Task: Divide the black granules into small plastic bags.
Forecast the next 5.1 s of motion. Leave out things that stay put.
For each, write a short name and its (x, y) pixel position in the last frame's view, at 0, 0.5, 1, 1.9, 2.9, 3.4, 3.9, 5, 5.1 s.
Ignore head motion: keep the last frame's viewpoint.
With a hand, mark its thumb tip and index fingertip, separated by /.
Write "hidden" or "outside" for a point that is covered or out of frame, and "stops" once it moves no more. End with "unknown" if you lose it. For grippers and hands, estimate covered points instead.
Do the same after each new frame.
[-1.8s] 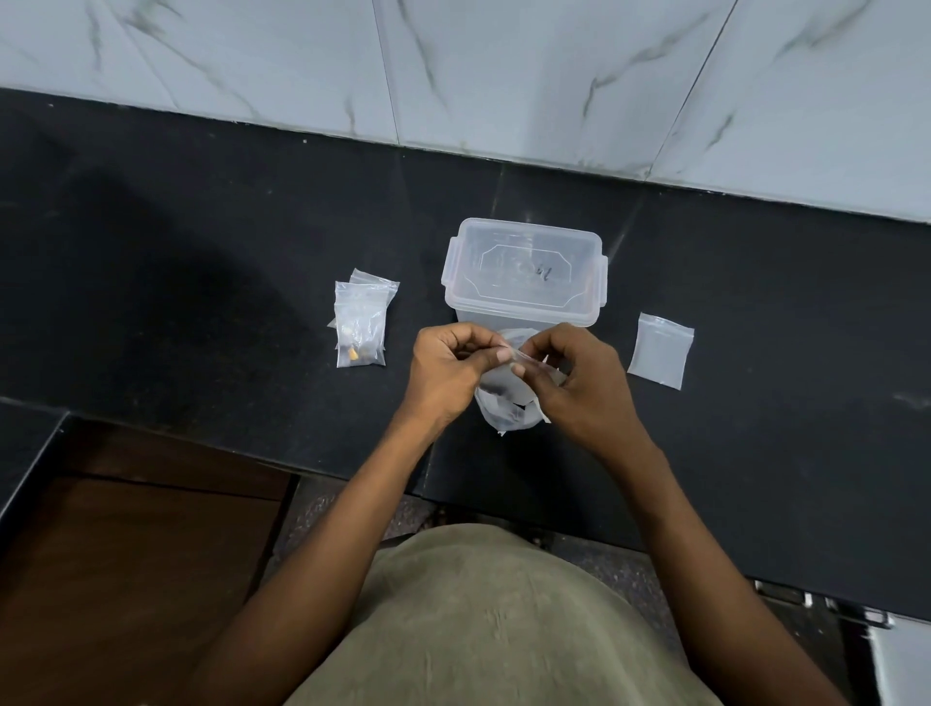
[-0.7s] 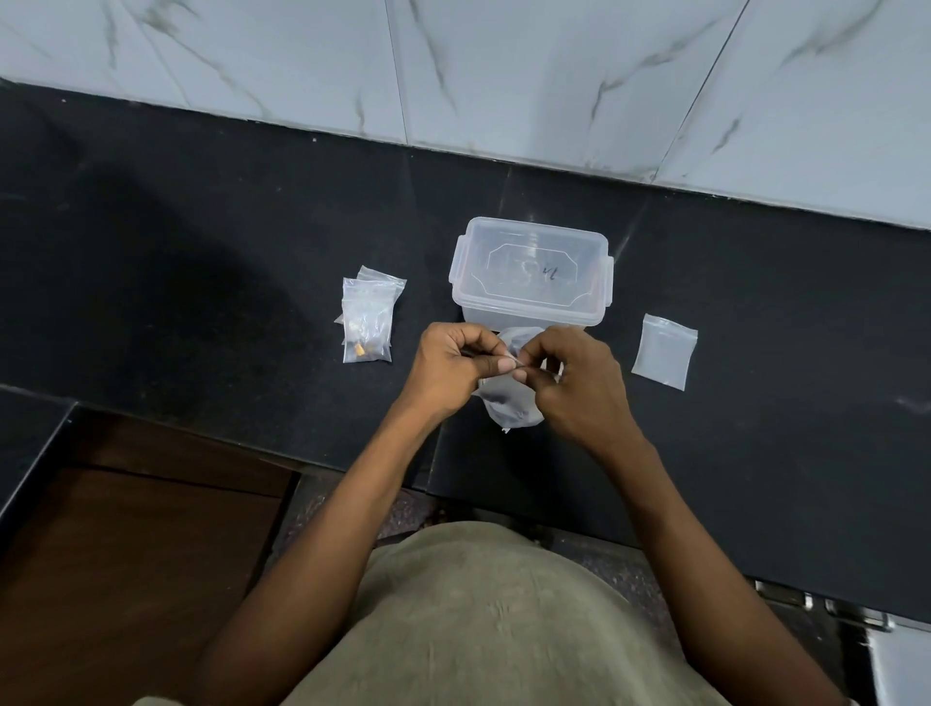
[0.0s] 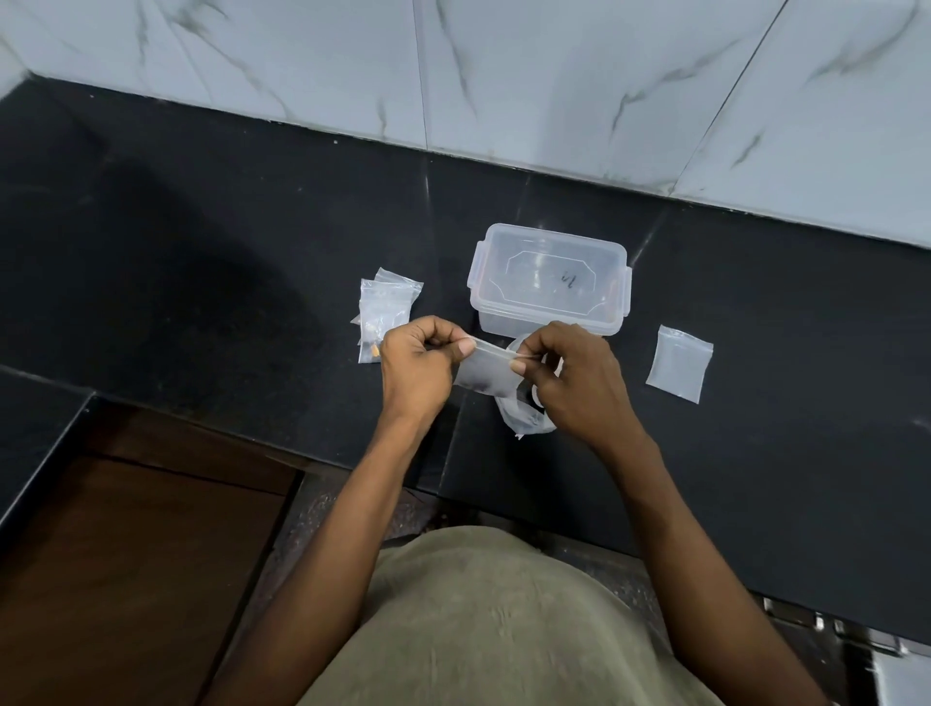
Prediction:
small clear zip bag: (489, 370) (430, 363) (385, 339) stops
small clear zip bag: (679, 364) (679, 364) (679, 364) (679, 364) (673, 362) (581, 331) (542, 354) (481, 374) (493, 386)
plastic bag of black granules: (529, 402) (529, 402) (529, 402) (529, 402) (529, 402) (529, 402) (529, 402) (529, 402) (549, 384)
left hand: (465, 347)/(468, 342) (407, 335)/(407, 335) (372, 355)/(365, 344) (429, 362)/(439, 332) (536, 367)/(553, 352) (576, 327)/(581, 325) (548, 348)/(541, 344) (525, 363)/(484, 351) (538, 383)/(479, 365)
right hand: (519, 361)/(526, 367) (462, 350)/(462, 355) (419, 322)/(410, 321) (445, 347)/(442, 335) (678, 401)/(669, 381) (594, 380)/(587, 380) (567, 339)/(567, 330) (560, 397)/(580, 393) (558, 413)/(576, 408)

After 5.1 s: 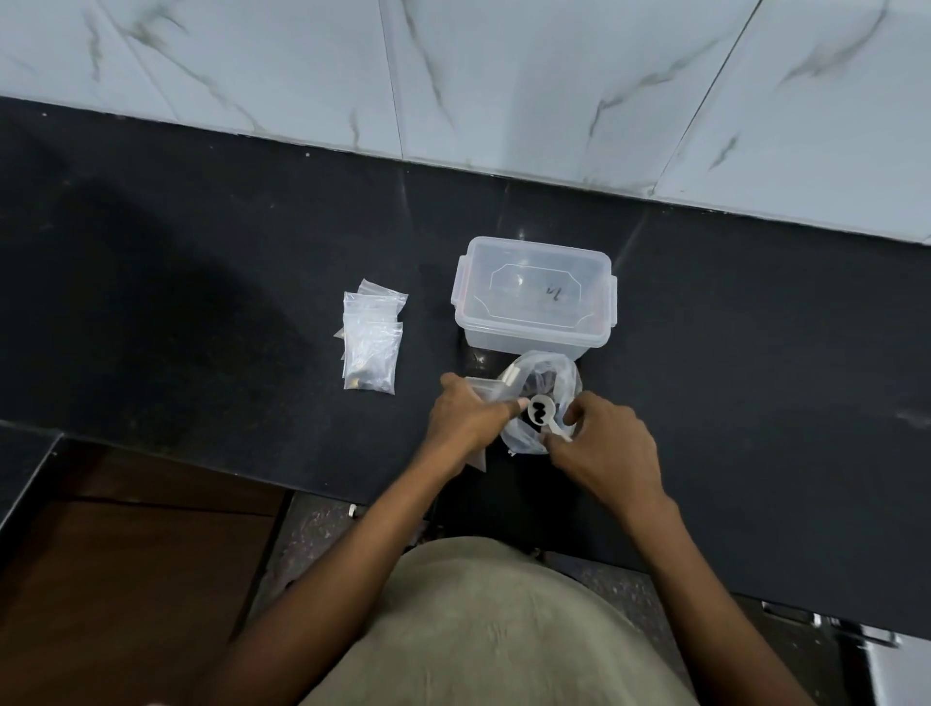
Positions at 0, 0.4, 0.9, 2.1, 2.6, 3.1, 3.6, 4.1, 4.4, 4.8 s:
small clear zip bag: (482, 405) (496, 416) (491, 406) (486, 389) (470, 379) (470, 382) (486, 387) (480, 387) (483, 386) (504, 405)
plastic bag of black granules: (538, 402) (539, 404) (537, 402) (532, 408) (522, 405) (521, 409) (532, 412) (533, 414) (540, 414) (555, 417)
white plastic scoop: (545, 415) (545, 404) (538, 414) (535, 419) (528, 421) (528, 425) (532, 423) (533, 423) (539, 424) (559, 419)
left hand: (527, 400)/(466, 383) (513, 418)/(487, 392) (524, 401)/(485, 386) (508, 396)/(513, 391) (485, 399)/(495, 385) (484, 400)/(494, 384) (499, 414)/(505, 400) (503, 407)/(506, 391) (507, 397)/(495, 385) (507, 429)/(507, 404)
right hand: (549, 431)/(567, 424) (553, 417)/(559, 429) (561, 442)/(556, 445) (555, 443)/(553, 440) (553, 445)/(552, 446) (552, 445)/(557, 444) (553, 445)/(548, 441) (559, 438)/(554, 441) (565, 440)/(565, 441) (577, 422)/(577, 431)

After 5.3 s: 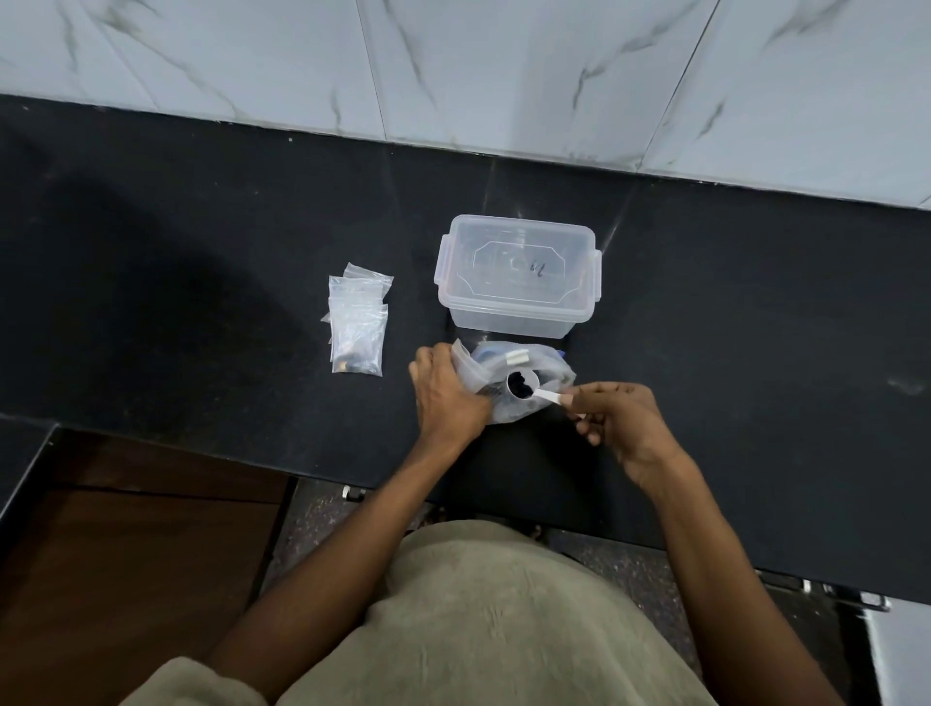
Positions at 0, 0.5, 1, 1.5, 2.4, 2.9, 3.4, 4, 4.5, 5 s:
small clear zip bag: (471, 370) (482, 375) (480, 374) (491, 367) (490, 362) (496, 364) (481, 366) (495, 375) (513, 380) (505, 385)
plastic bag of black granules: (521, 381) (531, 401) stops
white plastic scoop: (529, 387) (534, 387) (528, 397) (517, 361) (521, 350) (527, 353) (547, 405) (541, 402) hidden hidden
left hand: (487, 394)/(460, 366) (509, 390)/(478, 364) (501, 389)/(478, 369) (522, 376)/(489, 348) (537, 374)/(495, 337) (553, 370)/(500, 336) (515, 373)/(483, 339) (530, 388)/(500, 347) (538, 384)/(520, 356) (531, 381)/(520, 368)
right hand: (561, 406)/(560, 403) (562, 402)/(563, 404) (565, 408)/(568, 405) (558, 378)/(560, 376) (562, 367)/(565, 365) (566, 370)/(568, 371) (584, 416)/(585, 417) (567, 382)/(573, 379) (536, 381)/(512, 371) (508, 386)/(506, 369)

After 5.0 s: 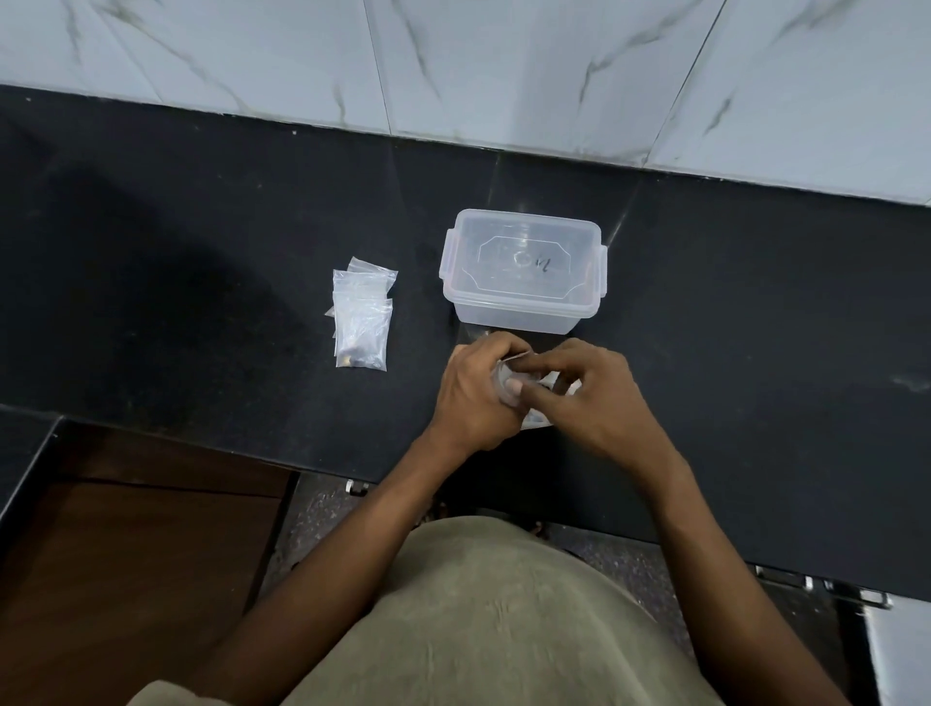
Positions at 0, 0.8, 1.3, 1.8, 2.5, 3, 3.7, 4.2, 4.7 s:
small clear zip bag: (511, 380) (485, 377) (492, 380) (494, 373) (477, 372) (474, 358) (478, 355) (446, 375) (446, 375)
plastic bag of black granules: (541, 397) (541, 397) (541, 397) (541, 397) (541, 397) (541, 397) (541, 397) (542, 399) (566, 400)
white plastic scoop: hidden (549, 399) (545, 417) (535, 375) (481, 359) (496, 350) (551, 407) stops
left hand: (536, 377)/(525, 363) (515, 388)/(494, 355) (514, 390)/(497, 367) (516, 377)/(498, 352) (507, 370)/(474, 347) (499, 356)/(474, 338) (500, 374)/(479, 309) (518, 380)/(511, 376) (526, 372)/(525, 376)
right hand: (514, 380)/(512, 364) (584, 405)/(585, 414) (586, 425)/(585, 430) (583, 386)/(584, 392) (526, 398)/(520, 388) (533, 382)/(533, 373) (573, 426)/(569, 427) (585, 419)/(580, 426) (580, 415)/(579, 425)

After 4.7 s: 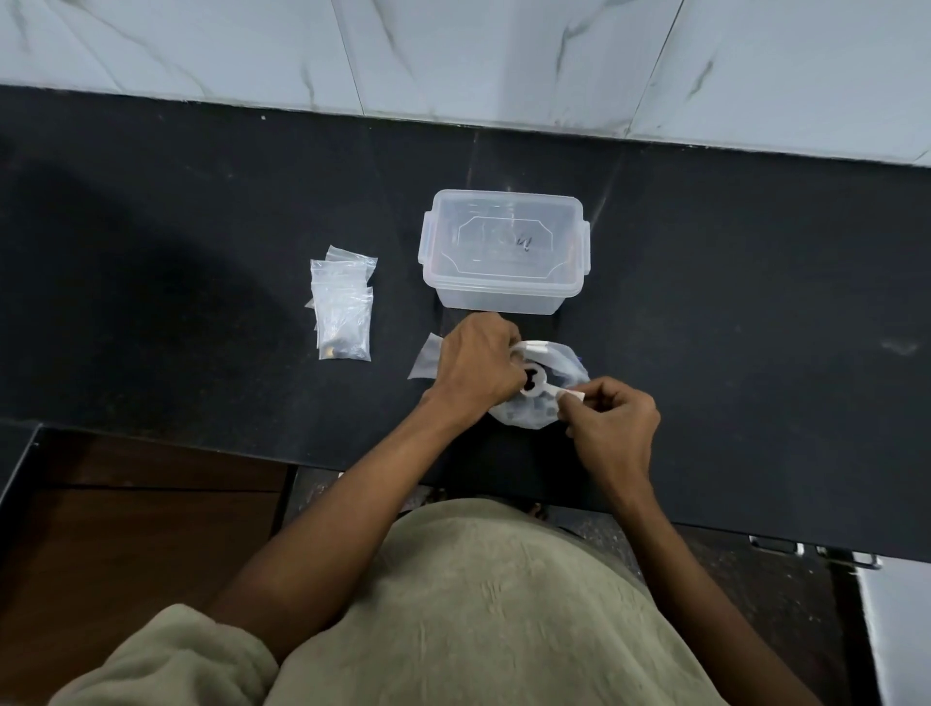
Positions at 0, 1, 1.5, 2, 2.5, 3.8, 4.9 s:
plastic bag of black granules: (540, 384) (560, 374) (591, 374) (628, 382) (626, 379) (619, 398) (653, 391)
white plastic scoop: (538, 383) (563, 383) (575, 384) (576, 384) (579, 380) (587, 388) (602, 391)
left hand: (512, 355)/(511, 360) (530, 379)/(517, 369) (524, 383)/(513, 355) (540, 381)/(524, 365) (540, 387)/(531, 376) (546, 393)/(542, 375) (560, 381)/(543, 370)
right hand: (567, 397)/(567, 406) (575, 416)/(594, 430) (577, 417)/(596, 428) (582, 408)/(597, 415) (588, 400)/(599, 409) (609, 399)/(615, 408) (621, 409)/(626, 421)

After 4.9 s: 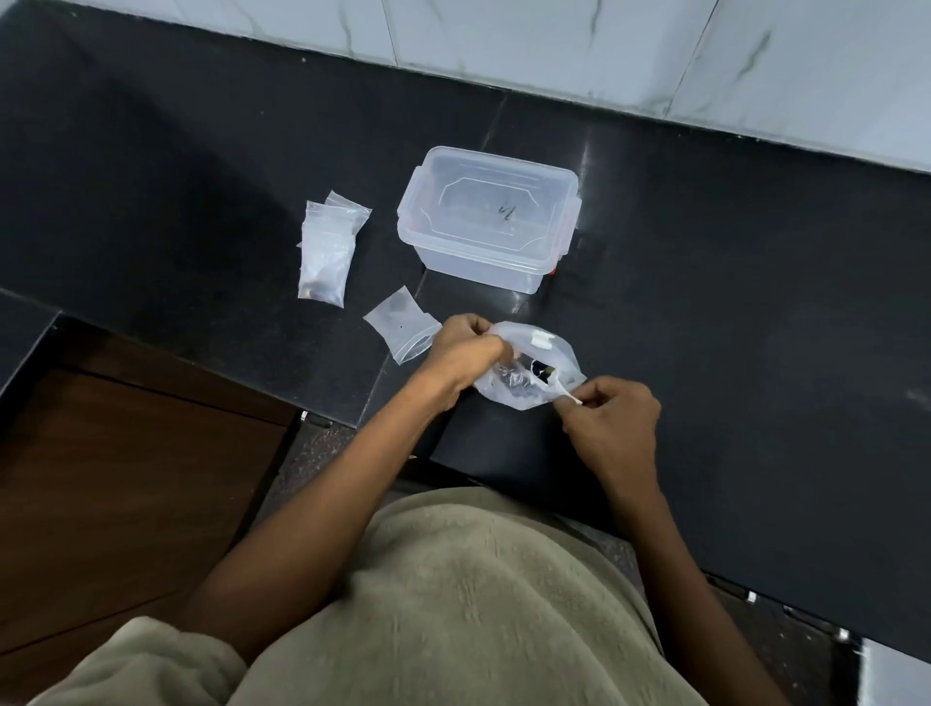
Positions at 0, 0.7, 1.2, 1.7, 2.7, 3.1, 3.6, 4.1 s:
plastic bag of black granules: (527, 365) (548, 376) (545, 374) (545, 374) (551, 372) (558, 380) (556, 373) (551, 372)
white plastic scoop: (548, 377) (568, 376) (566, 381) (544, 415) (576, 394) (573, 384) (575, 381) (568, 385)
left hand: (512, 359)/(501, 346) (514, 378)/(531, 350) (502, 367)/(520, 344) (502, 356)/(517, 346) (527, 359)/(514, 339) (532, 386)/(520, 357) (557, 378)/(522, 363) (526, 386)/(542, 369)
right hand: (565, 400)/(565, 412) (603, 390)/(605, 403) (610, 394)/(616, 401) (585, 418)/(593, 424) (600, 407)/(605, 419) (609, 390)/(611, 405) (594, 399)/(594, 411) (585, 409)/(585, 420)

